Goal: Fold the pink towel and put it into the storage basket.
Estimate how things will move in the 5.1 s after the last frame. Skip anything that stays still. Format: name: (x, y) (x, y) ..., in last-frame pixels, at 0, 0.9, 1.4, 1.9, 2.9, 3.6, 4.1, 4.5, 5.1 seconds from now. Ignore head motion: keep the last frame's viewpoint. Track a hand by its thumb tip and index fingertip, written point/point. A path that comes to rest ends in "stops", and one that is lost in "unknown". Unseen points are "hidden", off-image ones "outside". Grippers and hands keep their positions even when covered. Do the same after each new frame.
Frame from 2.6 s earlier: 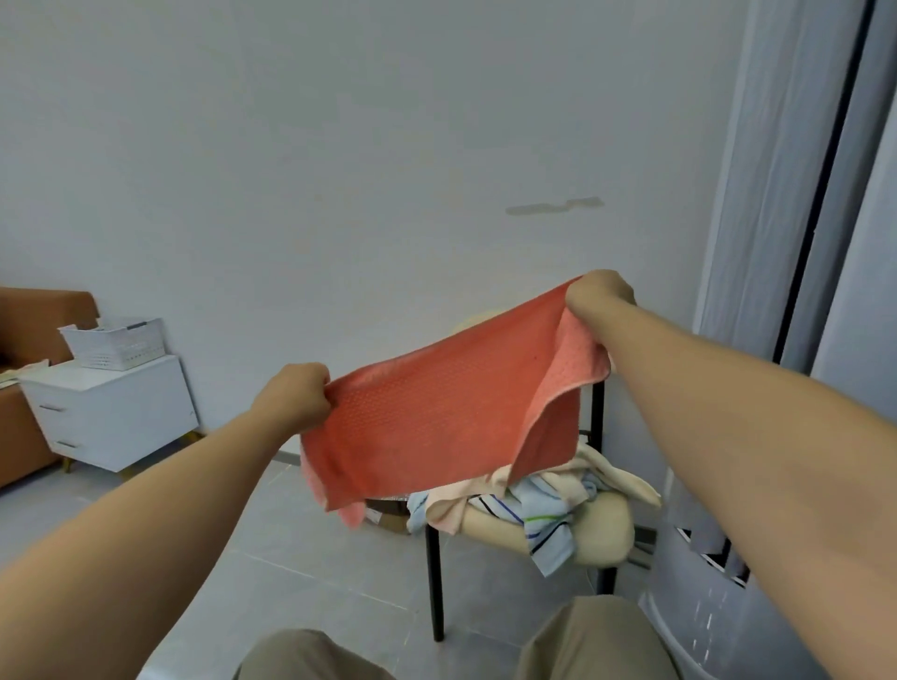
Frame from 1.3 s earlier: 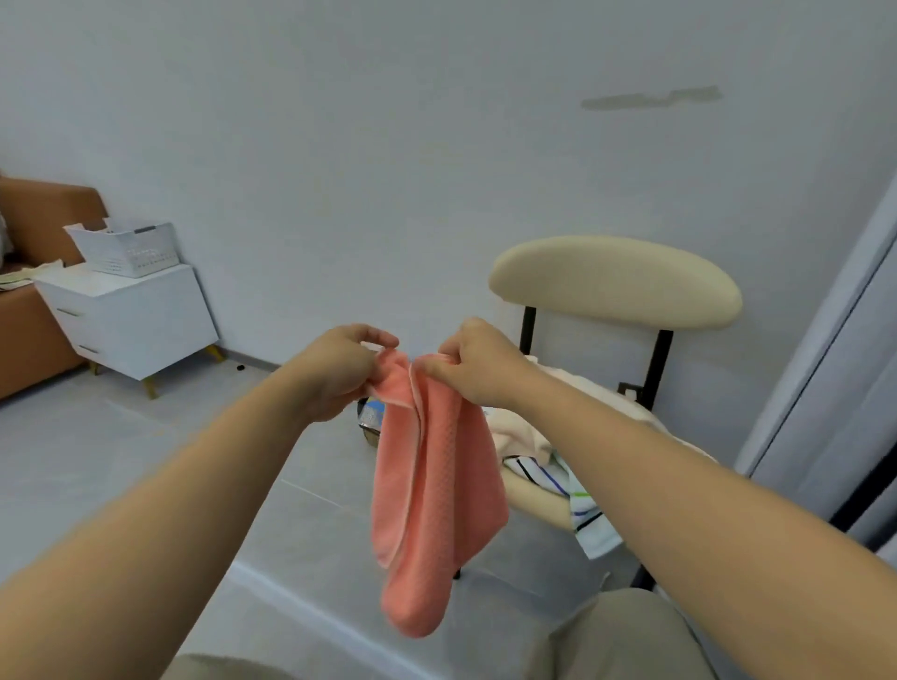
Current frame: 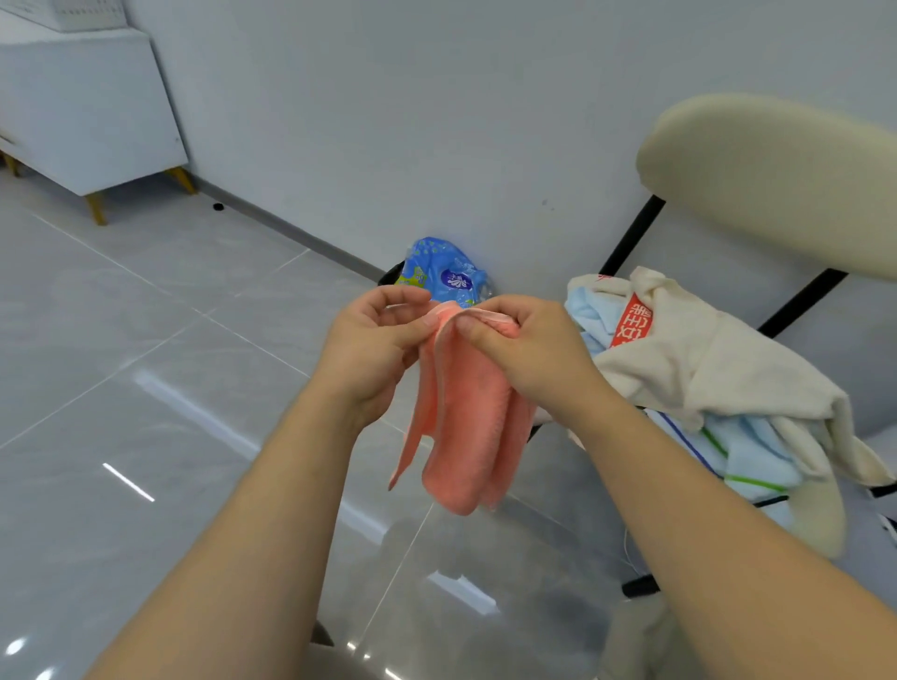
pink towel: (465, 407) (424, 396) (400, 428) (436, 412) (389, 382) (383, 389) (383, 369) (389, 397) (398, 403)
left hand: (439, 320)/(427, 298) (399, 305)/(429, 282) (332, 293)/(366, 267) (270, 310)/(292, 268) (202, 321)/(226, 300) (249, 319)/(248, 317) (319, 315)/(363, 306) (383, 297)/(398, 284) (401, 349)/(410, 297)
right hand: (462, 317)/(463, 323) (442, 480)/(447, 478) (495, 545)/(471, 538) (568, 403)/(585, 421) (533, 307)/(525, 286) (506, 296)/(511, 289) (453, 347)/(411, 335) (397, 319)/(423, 321) (398, 320)/(426, 317)

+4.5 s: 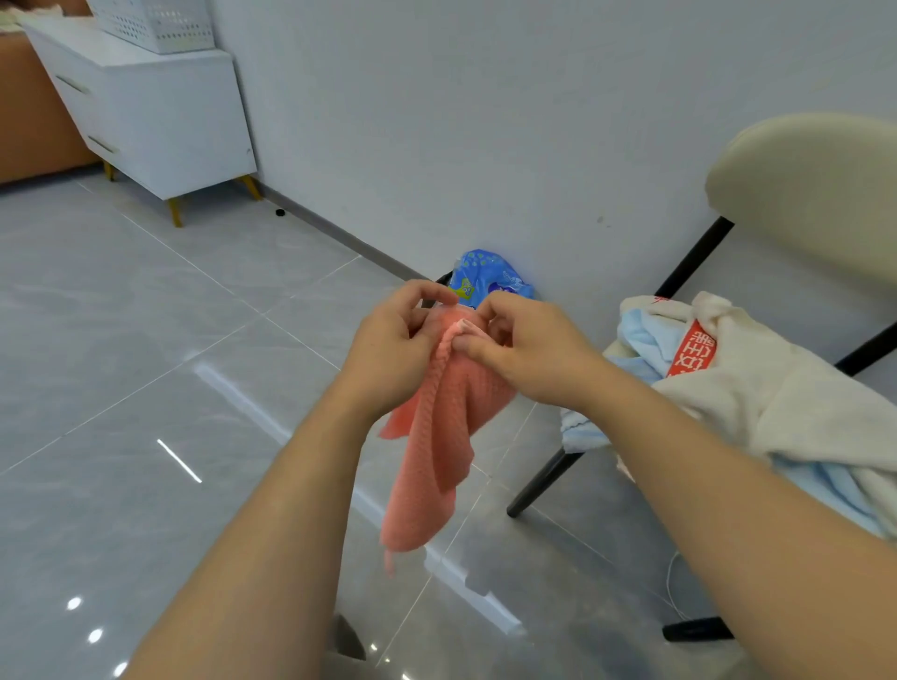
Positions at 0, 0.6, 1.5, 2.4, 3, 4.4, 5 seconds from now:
pink towel: (442, 414) (450, 420) (444, 408) (477, 407) (482, 410) (520, 343) (579, 330)
left hand: (441, 314)/(458, 302) (455, 366)/(468, 315) (373, 333)/(406, 308) (448, 376)/(469, 359) (438, 353)/(447, 333) (499, 369)/(509, 334) (471, 303)/(482, 326)
right hand: (454, 337)/(479, 340) (455, 338)/(482, 336) (498, 353)/(558, 358) (553, 340)/(545, 352) (568, 328)/(541, 319) (569, 213)/(565, 219) (757, 204)/(741, 219)

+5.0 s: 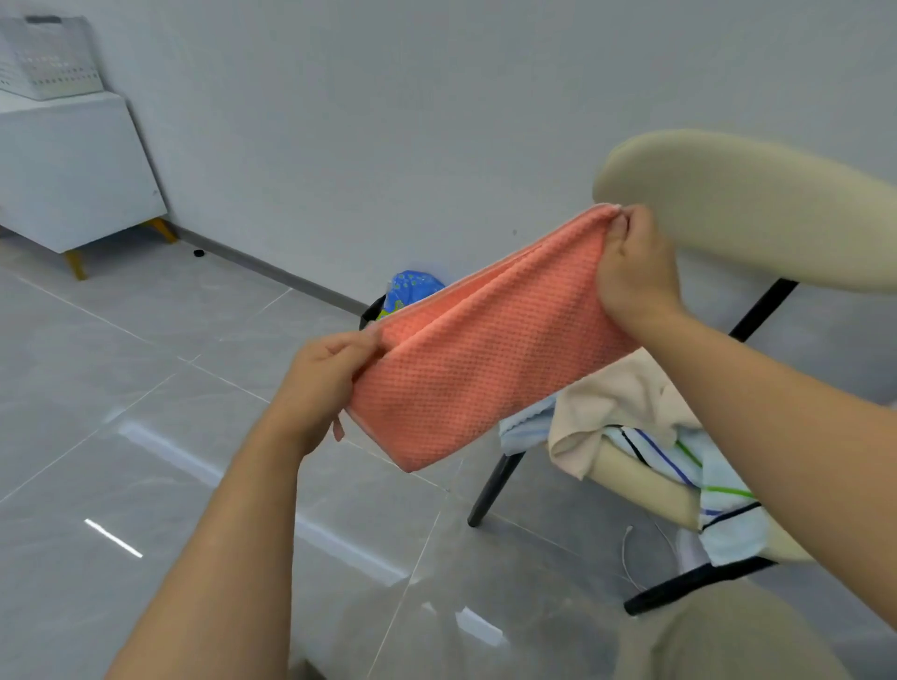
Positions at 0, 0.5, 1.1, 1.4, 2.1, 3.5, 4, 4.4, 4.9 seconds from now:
pink towel: (491, 341) (489, 338) (519, 341) (600, 345) (707, 368) (709, 377) (709, 397) (658, 389) (632, 393)
left hand: (385, 330)/(399, 350) (381, 381)/(397, 368) (417, 377)/(397, 356) (511, 415)/(477, 378) (594, 411)/(644, 396) (576, 368)/(561, 354) (517, 453)/(531, 437) (484, 432)/(474, 416) (452, 464)/(469, 462)
right hand: (620, 214)/(613, 228) (613, 214)/(602, 220) (654, 223)/(640, 227) (738, 212)/(718, 219) (866, 216)/(837, 225) outside/(890, 280) (876, 233)/(847, 241) (818, 224)/(796, 241) (763, 236)/(740, 246)

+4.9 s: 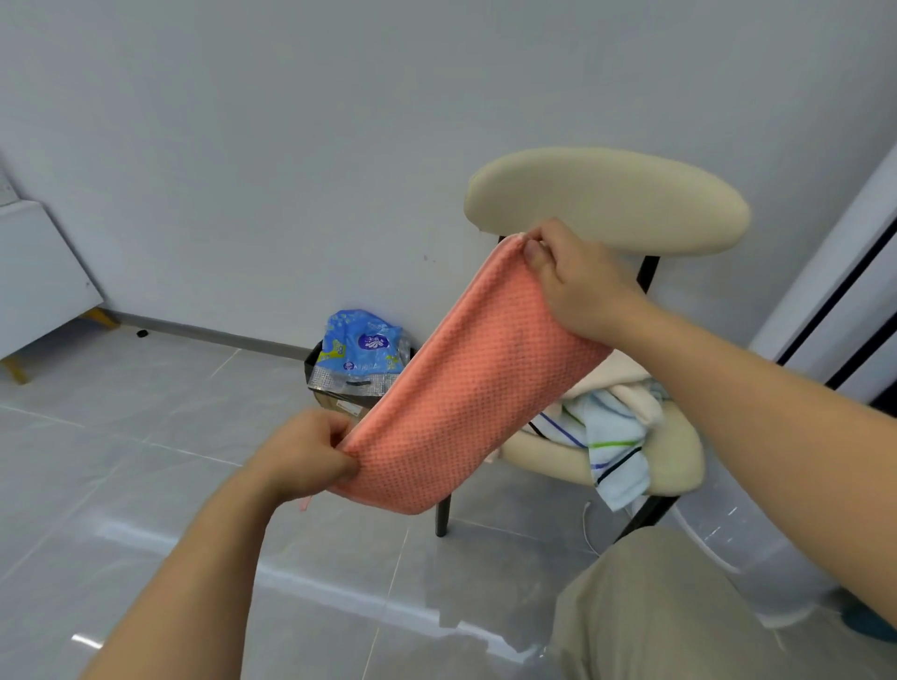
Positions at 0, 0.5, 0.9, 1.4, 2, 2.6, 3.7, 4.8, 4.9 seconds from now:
pink towel: (469, 379) (464, 372) (460, 381) (469, 383) (458, 407) (447, 399) (370, 511) (392, 544) (399, 531)
left hand: (343, 470)/(355, 465) (400, 452)/(381, 468) (335, 428)/(339, 407) (330, 353)/(325, 358) (340, 392)/(358, 388) (345, 400)/(342, 358) (332, 480)/(349, 419) (388, 506)/(392, 424) (379, 518)/(381, 426)
right hand: (529, 239)/(526, 247) (489, 227)/(490, 231) (559, 262)/(559, 288) (584, 288)/(581, 321) (554, 348)/(553, 322) (561, 344)/(540, 337) (389, 478)/(381, 425) (401, 503)/(401, 461) (398, 488)/(415, 468)

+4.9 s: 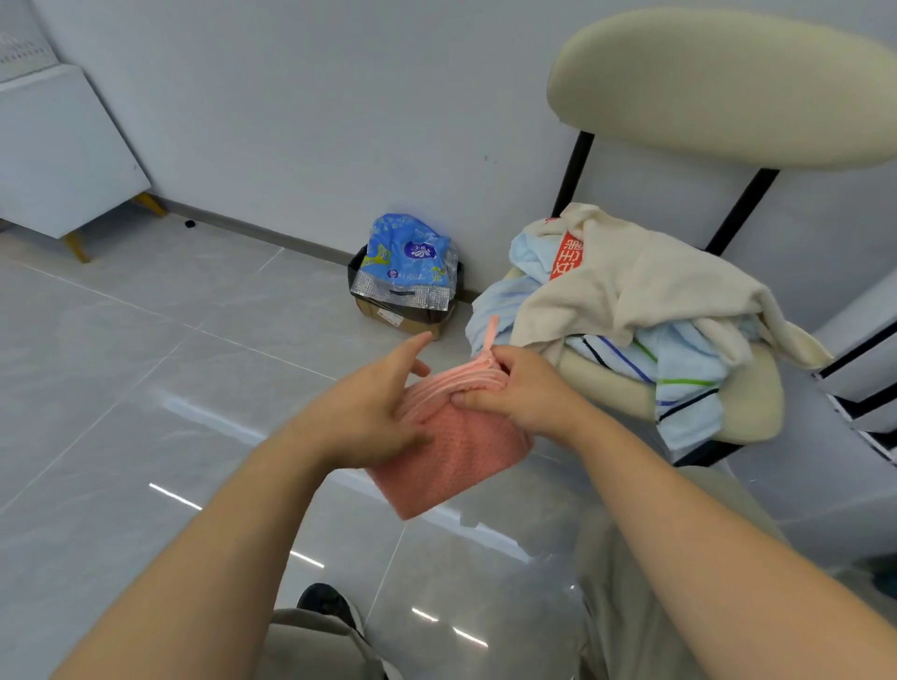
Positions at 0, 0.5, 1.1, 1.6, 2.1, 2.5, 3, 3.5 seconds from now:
pink towel: (448, 442) (402, 331) hidden outside outside outside outside outside
left hand: (430, 427)/(437, 332) (357, 295)/(361, 298) unknown
right hand: (450, 399)/(468, 381) (428, 302)/(437, 298) outside outside outside outside outside outside

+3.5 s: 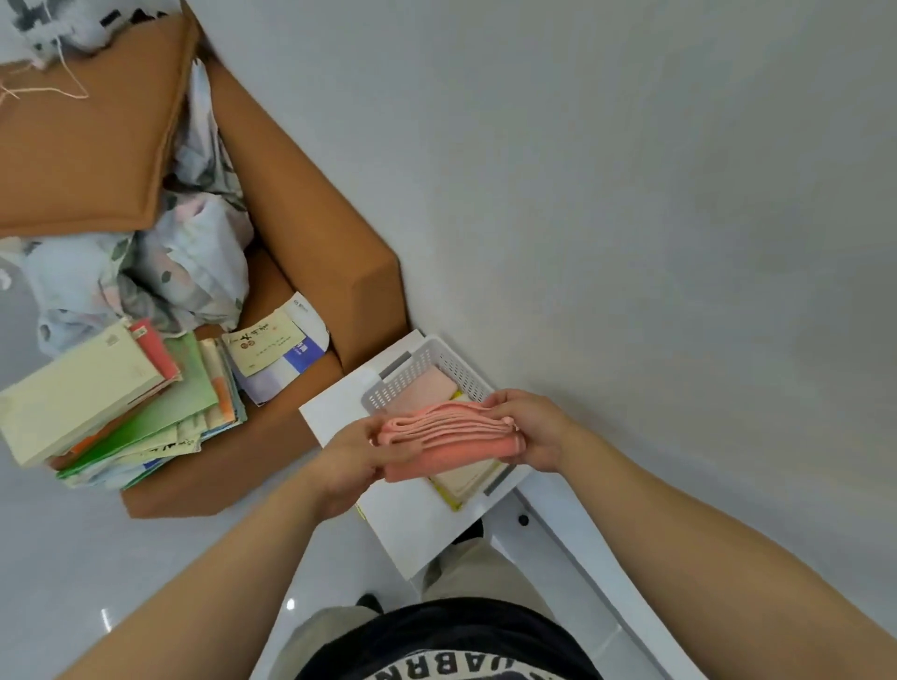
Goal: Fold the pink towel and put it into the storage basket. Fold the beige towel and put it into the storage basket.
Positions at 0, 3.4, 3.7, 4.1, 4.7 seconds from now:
pink towel: (448, 440) (426, 387) stops
left hand: (424, 451)/(421, 424) (381, 416)/(381, 412) (406, 401)/(402, 409) (474, 529)/(461, 533) outside
right hand: (482, 422)/(484, 407) (453, 390)/(444, 379) (473, 429)/(469, 425) (522, 612)/(518, 599) outside

